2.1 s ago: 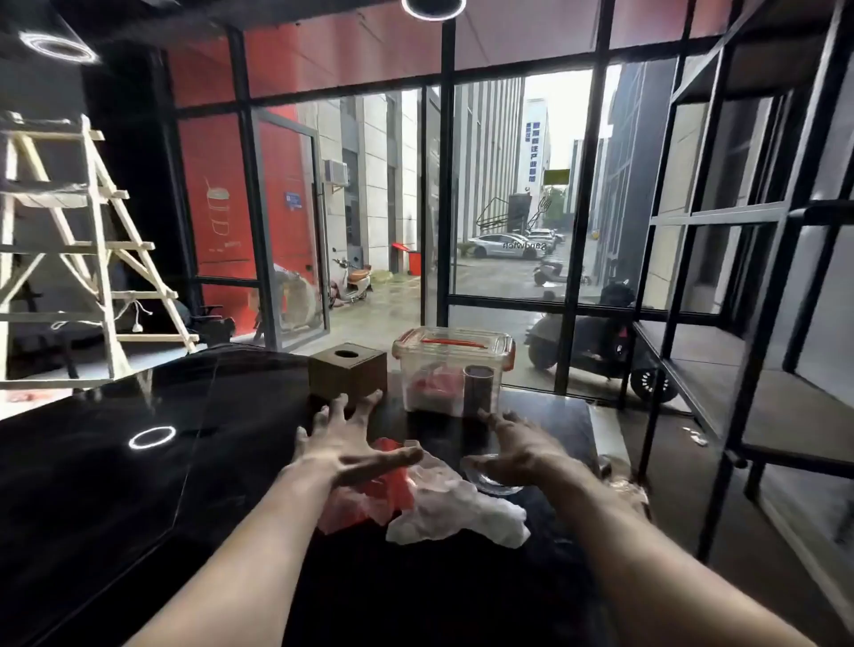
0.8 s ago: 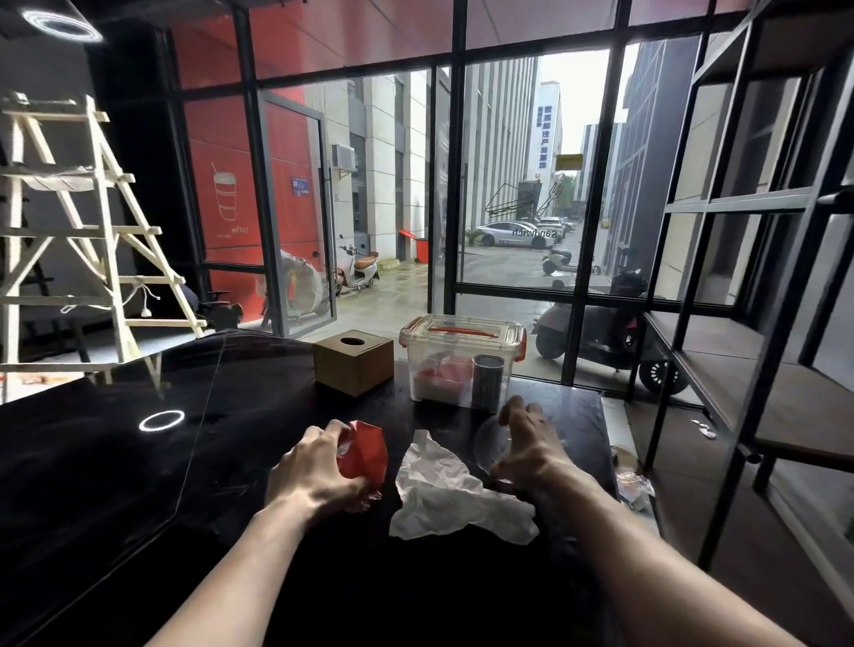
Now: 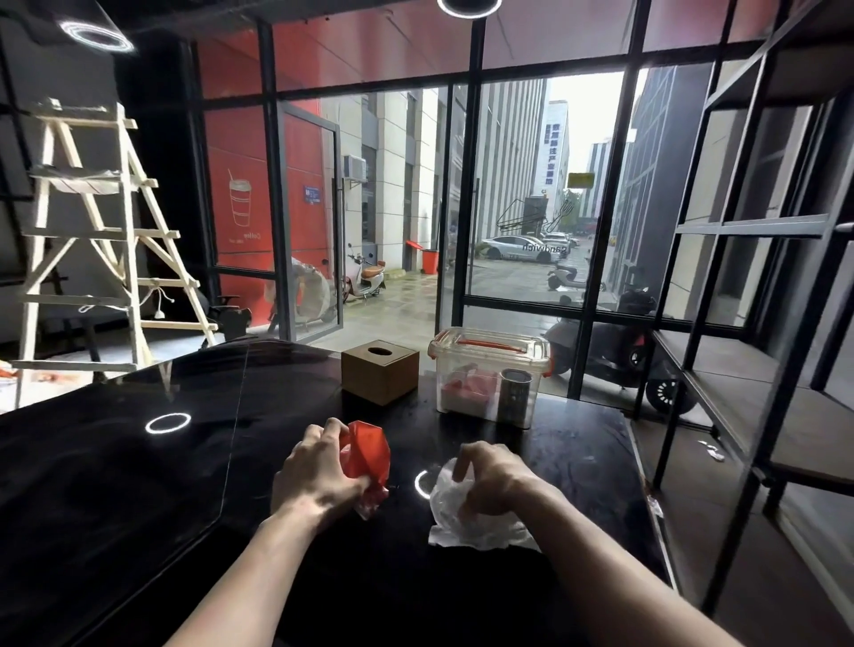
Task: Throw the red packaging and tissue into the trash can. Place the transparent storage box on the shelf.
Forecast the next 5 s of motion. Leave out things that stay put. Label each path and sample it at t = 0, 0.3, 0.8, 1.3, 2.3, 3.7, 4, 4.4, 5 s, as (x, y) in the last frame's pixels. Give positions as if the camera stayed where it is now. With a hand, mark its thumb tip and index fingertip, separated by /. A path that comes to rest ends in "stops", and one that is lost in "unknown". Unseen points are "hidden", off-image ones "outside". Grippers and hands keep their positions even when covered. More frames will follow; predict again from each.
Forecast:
red plastic packaging: (367, 460) (372, 459) (448, 487) outside outside hidden hidden hidden hidden
crumpled white tissue: (463, 514) (474, 507) (596, 537) outside outside outside outside outside hidden
left hand: (381, 480)/(345, 434) (389, 482)/(357, 431) (474, 520)/(428, 453) outside/(727, 551) outside outside outside outside outside
right hand: (464, 506)/(455, 470) (476, 474)/(458, 433) (594, 483)/(580, 446) outside outside outside outside outside outside

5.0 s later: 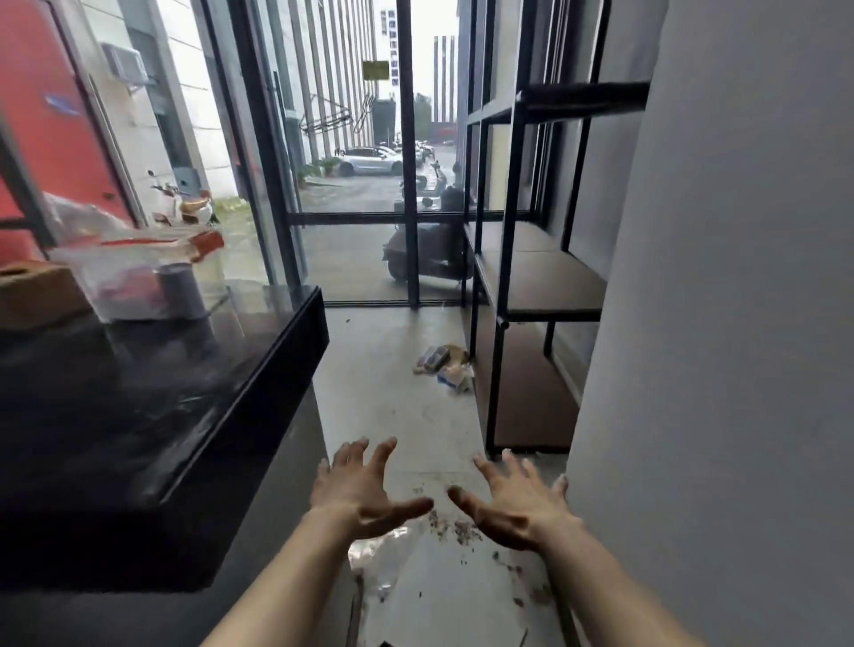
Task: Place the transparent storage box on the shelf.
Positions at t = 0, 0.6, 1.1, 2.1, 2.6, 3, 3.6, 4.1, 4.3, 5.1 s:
transparent storage box with orange handle: (144, 273) (144, 273) (144, 273) (144, 273) (176, 286) (202, 262) (533, 351) (561, 328) (527, 295) (443, 243)
left hand: (433, 500)/(393, 432) (275, 412)/(236, 323) outside (28, 211)/(41, 230) (109, 257)/(118, 258) (133, 231)/(140, 226) (479, 301)/(464, 288) (520, 295)/(504, 285) (495, 265)/(475, 262) (424, 221)/(409, 225)
right hand: (452, 487)/(478, 449) (357, 394)/(402, 346) (40, 318)/(150, 275) (152, 210)/(215, 223) (197, 255)/(234, 257) (214, 226)/(261, 233) (633, 327)/(660, 329) (628, 300)/(645, 306) (575, 267)/(589, 270) (469, 223)/(477, 224)

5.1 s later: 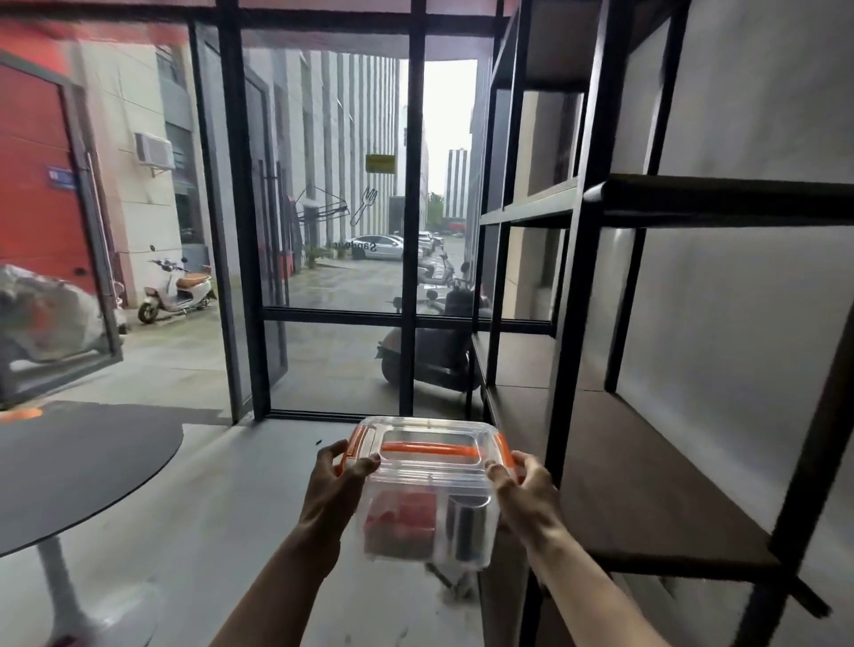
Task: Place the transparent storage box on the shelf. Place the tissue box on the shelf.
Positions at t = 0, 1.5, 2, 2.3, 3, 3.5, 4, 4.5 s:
transparent storage box with orange handle: (428, 488) (488, 342) (535, 369) (541, 382) (538, 394) stops
left hand: (384, 452)/(355, 439) (474, 325)/(474, 325) (521, 350)/(525, 351) (525, 365)/(534, 369) (524, 369)/(535, 368) (499, 345)/(529, 344) (460, 335)/(493, 326) (426, 343)/(464, 338)
right hand: (493, 457)/(509, 448) (510, 335)/(514, 341) (549, 367)/(557, 372) (540, 376)/(557, 384) (531, 370)/(554, 387) (507, 350)/(538, 356) (466, 337)/(495, 338) (410, 353)/(429, 365)

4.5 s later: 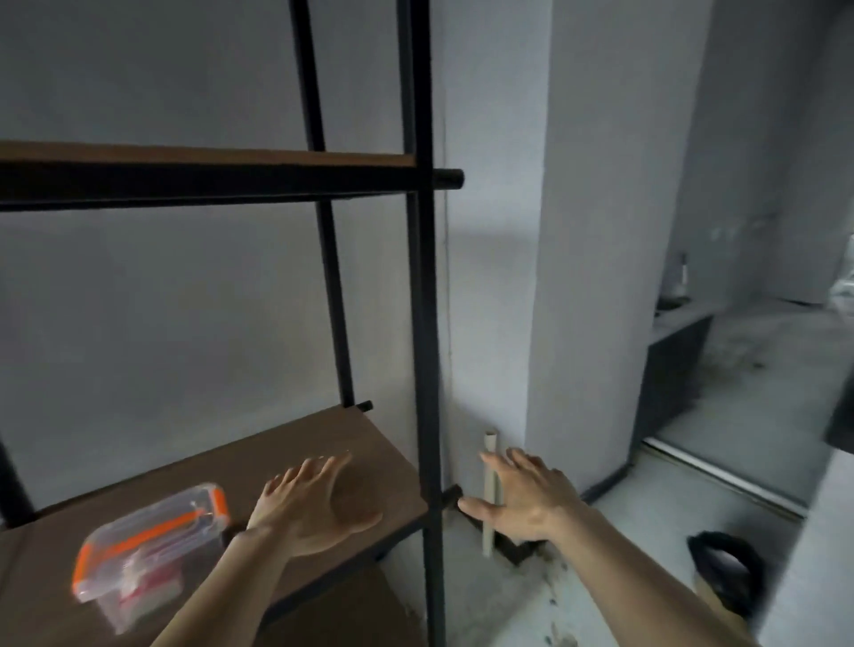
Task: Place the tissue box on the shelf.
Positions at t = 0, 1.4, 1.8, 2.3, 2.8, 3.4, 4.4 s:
wooden tissue box: hidden outside outside outside outside (848, 377) (325, 459)
left hand: (383, 512)/(351, 445) outside outside outside outside (840, 366)/(803, 355) (316, 450)/(288, 450)
right hand: (460, 497)/(483, 445) outside outside outside outside outside (339, 434)/(345, 427)

